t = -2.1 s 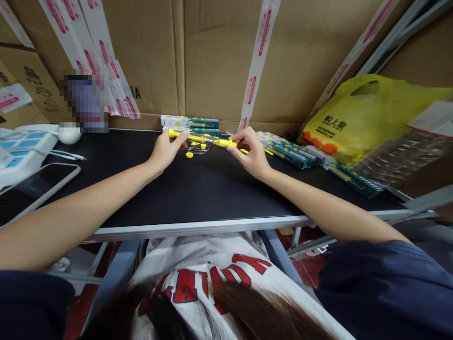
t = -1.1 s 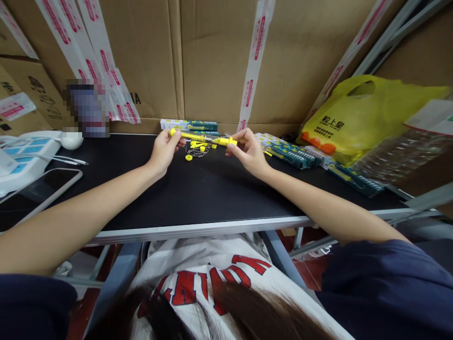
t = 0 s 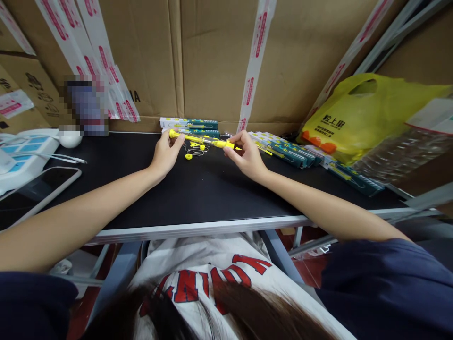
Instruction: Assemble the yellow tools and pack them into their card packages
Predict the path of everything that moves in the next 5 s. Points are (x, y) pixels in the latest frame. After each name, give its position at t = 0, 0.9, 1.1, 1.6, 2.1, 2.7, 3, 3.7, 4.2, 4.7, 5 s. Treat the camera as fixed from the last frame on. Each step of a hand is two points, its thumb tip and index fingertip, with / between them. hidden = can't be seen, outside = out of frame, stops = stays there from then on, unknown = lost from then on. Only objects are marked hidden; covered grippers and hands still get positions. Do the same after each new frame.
yellow spring scale with hook: (202, 140) (202, 144) (202, 143) (213, 146) (173, 142) (182, 154) (182, 154) (181, 163) (184, 169) stops
metal wire loop handle: hidden hidden hidden hidden hidden hidden (198, 150) (207, 152) stops
left hand: (185, 134)/(181, 132) (185, 141)/(181, 146) (184, 141)/(182, 145) (205, 155)/(201, 154) (181, 132)/(180, 132) (189, 140)/(192, 138) (189, 141)/(193, 141) (192, 146)/(192, 149) (201, 150)/(196, 154) (204, 154)/(199, 156) (203, 154)/(199, 157)
right hand: (224, 149)/(231, 145) (224, 151)/(230, 148) (222, 151)/(230, 147) (234, 134)/(233, 134) (213, 156)/(211, 154) (203, 152)/(203, 153) (205, 152)/(204, 154) (205, 141)/(215, 145) (209, 136)/(220, 140) (209, 136)/(222, 141) (206, 140)/(220, 144)

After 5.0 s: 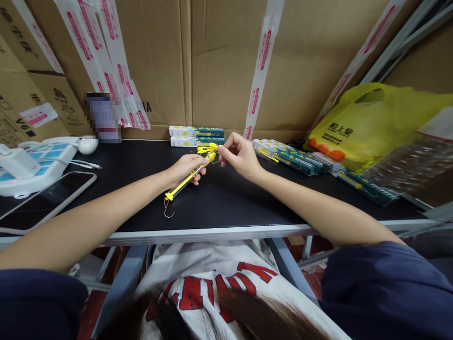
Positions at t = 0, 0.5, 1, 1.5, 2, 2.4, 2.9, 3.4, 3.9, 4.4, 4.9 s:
metal wire loop handle: (216, 158) (216, 160) (215, 160) (217, 150) (221, 145) (220, 147) (223, 135) (222, 137) stops
left hand: (210, 160)/(206, 163) (211, 161)/(205, 164) (211, 160)/(204, 165) (207, 155)/(207, 161) (213, 149)/(212, 162) (212, 147)/(211, 160) (216, 142)/(211, 161) (213, 146)/(212, 160) (213, 144)/(212, 159) (207, 146)/(206, 160) (214, 145)/(211, 163)
right hand: (214, 147)/(227, 151) (211, 151)/(225, 154) (211, 152)/(221, 155) (207, 157)/(216, 159) (208, 154)/(217, 155) (207, 155)/(214, 160) (213, 149)/(220, 154) (211, 151)/(219, 157) stops

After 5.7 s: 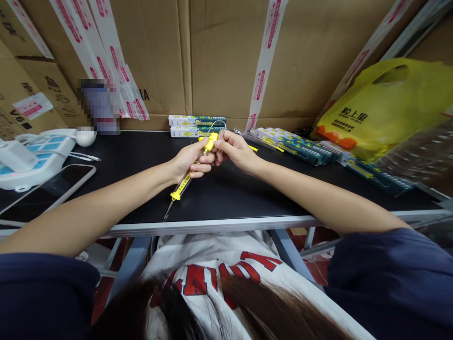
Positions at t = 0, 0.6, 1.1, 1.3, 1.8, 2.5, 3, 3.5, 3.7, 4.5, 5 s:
yellow spring scale with hook: (194, 167) (198, 159) (198, 156) (198, 158) (202, 162) (203, 161) (207, 155) (205, 152) (203, 152) (202, 154) (203, 157)
metal wire loop handle: (219, 127) (217, 137) (222, 145) (224, 148) (229, 156) (223, 164) (223, 158) (220, 154) (222, 155) hidden hidden
left hand: (214, 133)/(212, 155) (217, 146)/(217, 145) (214, 151)/(211, 146) (216, 154)/(210, 154) (219, 159)/(214, 161) (218, 160)/(213, 158) (216, 157)/(213, 153) (213, 153)/(209, 149) (214, 151)/(211, 150) (214, 152)/(211, 154) (215, 146)/(211, 148)
right hand: (212, 141)/(217, 148) (223, 131)/(223, 139) (218, 146)/(219, 142) (218, 146)/(223, 145) (221, 142)/(228, 154) (219, 145)/(225, 156) (217, 163)/(218, 152) (214, 155)/(217, 150) (218, 144)/(219, 145) (217, 144)/(220, 149) (214, 147)/(214, 149)

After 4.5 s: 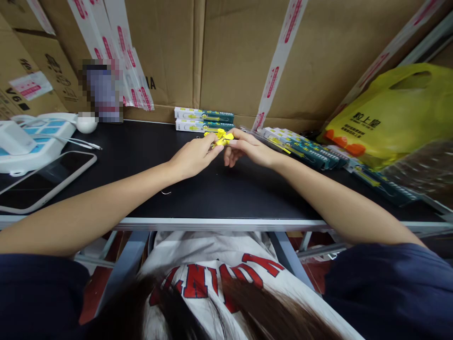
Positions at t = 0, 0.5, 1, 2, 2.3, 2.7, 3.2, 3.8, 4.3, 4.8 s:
yellow spring scale with hook: (209, 149) (209, 152) (225, 143) (239, 130) (243, 129) (243, 132) (245, 133) (246, 133) (257, 137) (262, 125)
metal wire loop handle: hidden hidden (235, 129) (246, 115) (251, 113) (251, 117) (252, 120) (255, 121) (266, 121) (273, 110)
left hand: (222, 148)/(217, 150) (223, 141)/(218, 143) (226, 144)/(222, 140) (236, 159)/(229, 150) (232, 160)/(226, 147) (233, 159)/(225, 148) (232, 161)/(227, 150) (242, 159)/(236, 158) (243, 187)/(241, 169) (240, 185)/(238, 172)
right hand: (226, 140)/(227, 145) (223, 143)/(222, 145) (240, 124)/(230, 125) (254, 96)/(235, 111) (261, 96)/(234, 115) (251, 114)/(236, 116) (249, 119)/(237, 118) (260, 91)/(239, 116) (285, 80)/(256, 111) (288, 68)/(257, 96)

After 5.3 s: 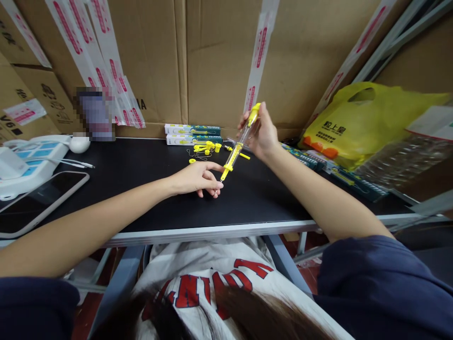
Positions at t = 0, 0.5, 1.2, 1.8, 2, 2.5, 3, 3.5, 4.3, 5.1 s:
yellow spring scale with hook: (242, 140) (230, 142) (194, 163) (193, 162) (185, 153) (188, 159) (185, 155) (186, 156) (192, 164) (189, 173)
metal wire loop handle: (248, 128) (238, 131) hidden hidden hidden hidden hidden hidden hidden hidden
white and teal card package: hidden (289, 153) (289, 153) (279, 147) (250, 145) (238, 163) (238, 160) (236, 162) (245, 159) (250, 156)
left hand: (226, 189)/(226, 174) (219, 180)/(216, 164) (207, 168)/(207, 152) (206, 163)/(203, 155) (200, 150)/(198, 145) (199, 159)/(196, 160) (203, 155)/(197, 156) (205, 158)/(198, 156) (212, 162)/(206, 161) (213, 167)/(203, 179)
right hand: (256, 95)/(233, 116) (250, 102)/(227, 118) (249, 135)/(251, 138) (264, 145)/(269, 140) (245, 152)/(244, 141) (232, 170)/(224, 158) (229, 165)/(220, 154) (227, 167)/(218, 156) (215, 167)/(219, 158) (215, 173)/(210, 163)

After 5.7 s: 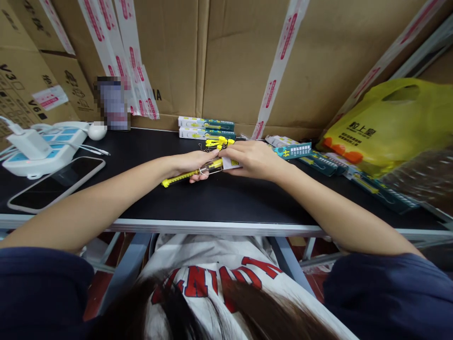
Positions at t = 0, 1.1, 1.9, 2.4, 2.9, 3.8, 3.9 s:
yellow spring scale with hook: (196, 173) (226, 142) (224, 150) hidden hidden hidden hidden
white and teal card package: (268, 156) (270, 148) (254, 155) (253, 158) (253, 159) (255, 167) (256, 167)
left hand: (226, 150)/(216, 171) (208, 135)/(205, 143) (226, 150)/(216, 146) (222, 160)/(217, 155) (225, 152)/(217, 150) (219, 160)/(214, 155) (220, 161)/(214, 155)
right hand: (225, 168)/(219, 159) (239, 148)/(235, 141) (224, 162)/(229, 148) (223, 167)/(227, 154) (222, 166)/(226, 155) (220, 174)/(218, 153) (221, 175)/(217, 151)

